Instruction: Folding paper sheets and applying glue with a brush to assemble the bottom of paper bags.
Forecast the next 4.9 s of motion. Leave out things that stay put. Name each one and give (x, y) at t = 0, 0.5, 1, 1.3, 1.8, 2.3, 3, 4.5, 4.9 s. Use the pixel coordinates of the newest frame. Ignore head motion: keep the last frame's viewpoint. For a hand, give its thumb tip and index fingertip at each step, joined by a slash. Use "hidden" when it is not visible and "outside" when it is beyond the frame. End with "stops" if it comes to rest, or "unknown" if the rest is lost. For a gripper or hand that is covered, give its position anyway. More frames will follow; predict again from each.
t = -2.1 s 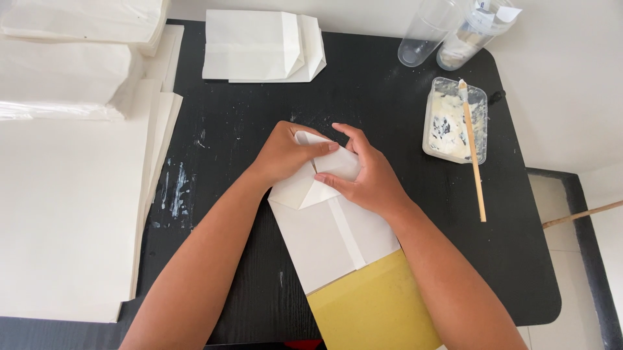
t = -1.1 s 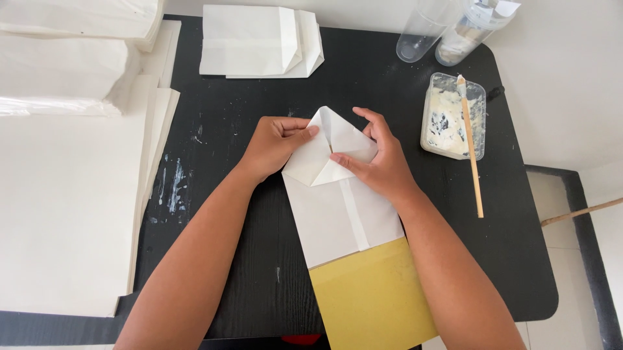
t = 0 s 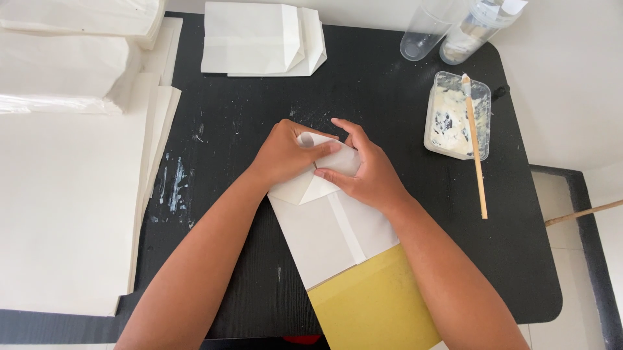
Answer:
white paper bag with yellow card insert: (341, 236) (350, 225) (352, 232) (354, 230) (354, 228) (352, 227) (345, 230) (360, 215) (362, 212)
left hand: (334, 149)/(334, 141) (326, 139)/(332, 124) (336, 147)/(342, 131) (342, 157)/(351, 145) (336, 151)/(334, 108) (339, 164)/(341, 124) (342, 144)/(344, 136) (336, 148)/(328, 121) (353, 176)/(348, 149)
right hand: (325, 172)/(336, 119) (340, 157)/(361, 108) (334, 160)/(354, 110) (339, 156)/(359, 109) (342, 154)/(364, 109) (343, 151)/(362, 108) (329, 166)/(350, 111) (357, 139)/(374, 120) (389, 126)/(390, 121)

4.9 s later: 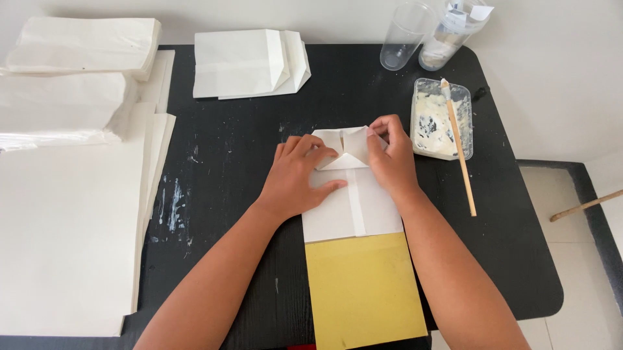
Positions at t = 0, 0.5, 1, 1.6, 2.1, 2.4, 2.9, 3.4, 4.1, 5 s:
white paper bag with yellow card insert: (352, 218) (353, 217) (352, 215) (353, 216) (348, 208) (347, 199) stops
long wooden glue brush: (458, 147) (458, 147) (454, 147) (460, 134) (538, 109) (537, 102) (535, 94) (511, 92) (503, 95) (483, 100)
clear plastic glue tub: (442, 119) (442, 119) (442, 119) (442, 119) (442, 119) (442, 119) (440, 121) (439, 120) (430, 121) (419, 127)
left hand: (340, 184)/(333, 158) (331, 174)/(336, 162) (333, 173)/(338, 162) (333, 173)/(338, 163) (326, 166)/(325, 160) stops
right hand: (371, 133)/(372, 129) (404, 135)/(410, 132) (449, 142)/(456, 128) (447, 118)/(446, 112) (478, 111)/(458, 117) (485, 108)/(467, 116) (472, 108)/(466, 109) (462, 111)/(455, 113) (466, 109)/(457, 113) (455, 114)/(447, 121)

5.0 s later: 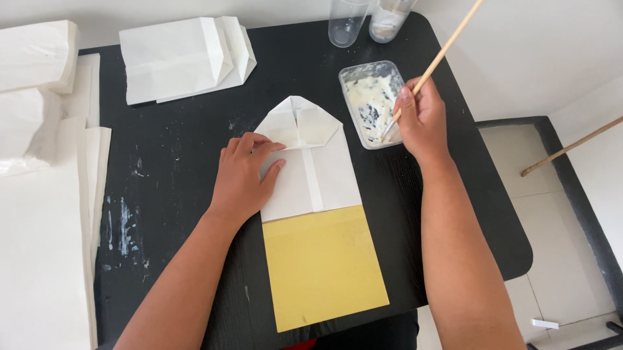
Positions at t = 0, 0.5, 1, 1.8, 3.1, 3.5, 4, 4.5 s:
long wooden glue brush: (433, 67) (438, 68) (418, 68) (482, 51) (374, 95) (370, 98) (372, 97) (368, 100)
left hand: (279, 161)/(281, 150) (280, 160)/(282, 150) (281, 161)/(282, 150) (282, 165)/(288, 153) (302, 167)/(261, 129) stops
right hand: (408, 86)/(402, 94) (414, 83)/(410, 88) (399, 85)/(394, 95) (435, 78)/(421, 79) (312, 130)/(316, 119) (310, 132)/(313, 122) (312, 129)/(315, 119) (307, 136)/(308, 125)

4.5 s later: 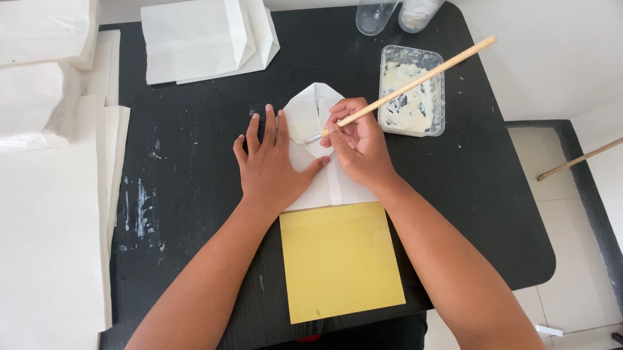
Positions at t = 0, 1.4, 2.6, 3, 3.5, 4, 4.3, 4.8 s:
long wooden glue brush: (400, 91) (411, 79) (413, 78) (424, 76) (427, 75) (410, 84) (447, 75) (450, 75)
left hand: (325, 160)/(281, 116) (328, 161)/(279, 113) (322, 165)/(318, 151) stops
right hand: (332, 126)/(334, 114) (344, 123)/(345, 106) (358, 129)/(356, 109) (365, 125)/(363, 105) (356, 130)/(352, 111) (346, 139)/(340, 120) (367, 123)/(365, 103) (367, 122)/(366, 104)

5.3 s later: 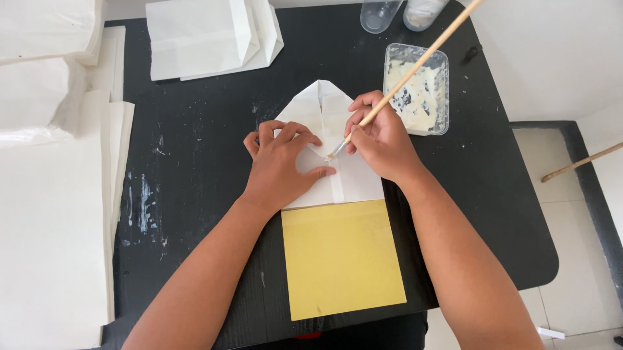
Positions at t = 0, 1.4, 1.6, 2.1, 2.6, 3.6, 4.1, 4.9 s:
long wooden glue brush: (405, 79) (413, 77) (433, 70) (438, 69) (459, 71) (421, 142) (433, 141) (433, 141)
left hand: (326, 172)/(318, 147) (330, 178)/(317, 147) (330, 178)/(317, 147) (330, 178)/(317, 147) (330, 178)/(318, 147) (324, 169)/(318, 141) (310, 152)/(314, 137) (303, 139)/(314, 126)
right hand: (354, 132)/(351, 113) (351, 134)/(348, 113) (369, 123)/(366, 102) (371, 119)/(371, 98) (378, 111)/(380, 91) (440, 97)/(410, 87) (332, 173)/(302, 138) (339, 137)/(335, 123)

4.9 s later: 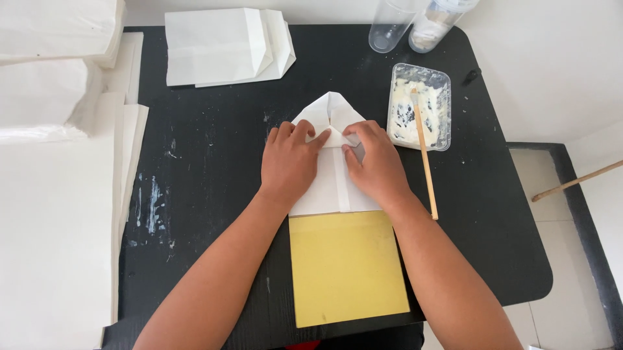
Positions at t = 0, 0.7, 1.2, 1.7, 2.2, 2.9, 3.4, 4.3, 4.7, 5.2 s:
left hand: (312, 149)/(323, 137) (326, 160)/(314, 146) (329, 173)/(336, 149) (340, 178)/(333, 143) (338, 172)/(319, 145) (344, 180)/(326, 142) (349, 189)/(334, 153) (349, 190)/(337, 152) (353, 192)/(336, 153) (344, 184)/(327, 144)
right hand: (347, 148)/(344, 135) (351, 155)/(356, 124) (338, 163)/(337, 131) (353, 156)/(335, 138) (349, 158)/(333, 137) (357, 160)/(333, 140) (353, 161)/(332, 140) (356, 159)/(341, 157) stops

